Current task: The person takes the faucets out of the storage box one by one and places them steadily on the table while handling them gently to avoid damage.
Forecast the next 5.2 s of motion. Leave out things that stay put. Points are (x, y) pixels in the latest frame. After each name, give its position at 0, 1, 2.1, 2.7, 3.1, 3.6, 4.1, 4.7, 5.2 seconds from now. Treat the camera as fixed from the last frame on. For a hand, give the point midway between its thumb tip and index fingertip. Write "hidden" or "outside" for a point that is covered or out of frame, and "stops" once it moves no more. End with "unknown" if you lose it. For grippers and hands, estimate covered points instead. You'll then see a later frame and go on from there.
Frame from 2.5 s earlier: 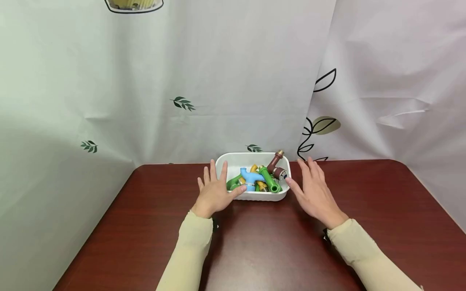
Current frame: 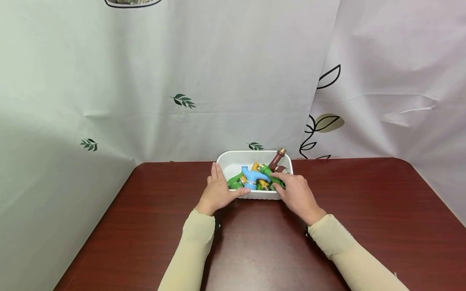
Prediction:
green faucet: (271, 175) (274, 173) (289, 162) (298, 156) (305, 156) (310, 157) (309, 162) (304, 170) (302, 172)
right hand: (269, 181) (272, 174) (289, 162) (299, 156) (305, 154) (311, 155) (310, 159) (305, 166) (304, 169)

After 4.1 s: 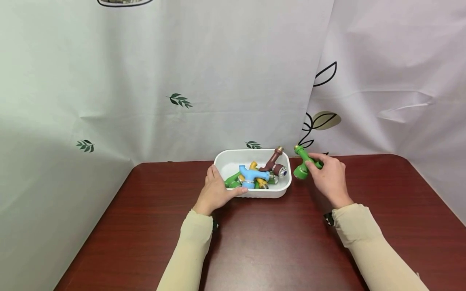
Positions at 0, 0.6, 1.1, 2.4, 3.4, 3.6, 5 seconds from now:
green faucet: (306, 160) (300, 169) (298, 171) stops
right hand: (307, 157) (303, 164) (301, 168) (309, 174) (307, 176) (307, 177) (295, 160)

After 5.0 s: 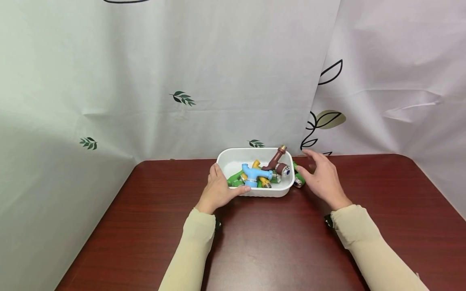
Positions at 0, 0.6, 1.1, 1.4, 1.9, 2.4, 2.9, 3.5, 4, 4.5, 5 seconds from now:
right hand: (299, 159) (290, 163) (280, 168) (278, 171) (276, 173) (277, 171) (277, 171) (278, 171) (278, 168) (279, 165) (285, 162)

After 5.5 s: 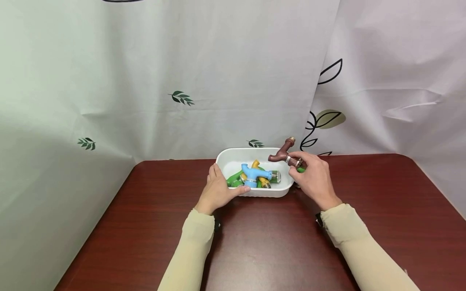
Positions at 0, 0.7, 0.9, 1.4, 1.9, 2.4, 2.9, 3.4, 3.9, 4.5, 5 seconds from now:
brown faucet: (283, 154) (294, 155) (298, 156) (306, 159) (312, 163) (316, 168) (322, 172) (325, 176) stops
right hand: (291, 162) (303, 163) (307, 164) (316, 167) (321, 169) (326, 174) (331, 179) (335, 183) stops

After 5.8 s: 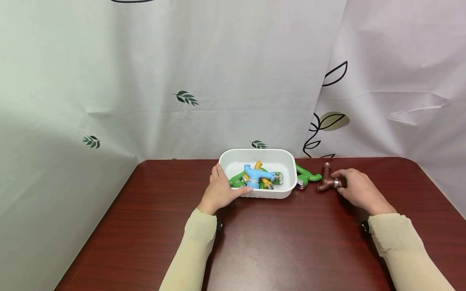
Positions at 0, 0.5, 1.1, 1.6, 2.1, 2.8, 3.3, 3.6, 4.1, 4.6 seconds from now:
right hand: (336, 183) (328, 176) (312, 171) (294, 171) (279, 174) (264, 177) stops

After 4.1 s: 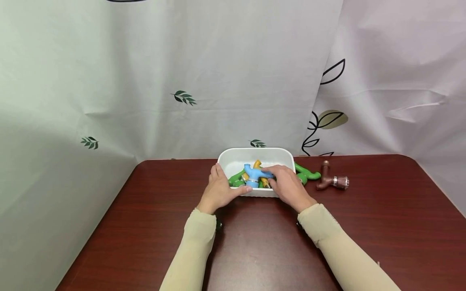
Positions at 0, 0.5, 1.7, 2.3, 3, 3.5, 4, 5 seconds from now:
blue faucet: (254, 174) (255, 174) (259, 171) (264, 167) (273, 167) (285, 164) (295, 165) (310, 167)
right hand: (262, 176) (263, 176) (268, 174) (274, 172) (285, 172) (298, 171) (308, 172) (325, 173)

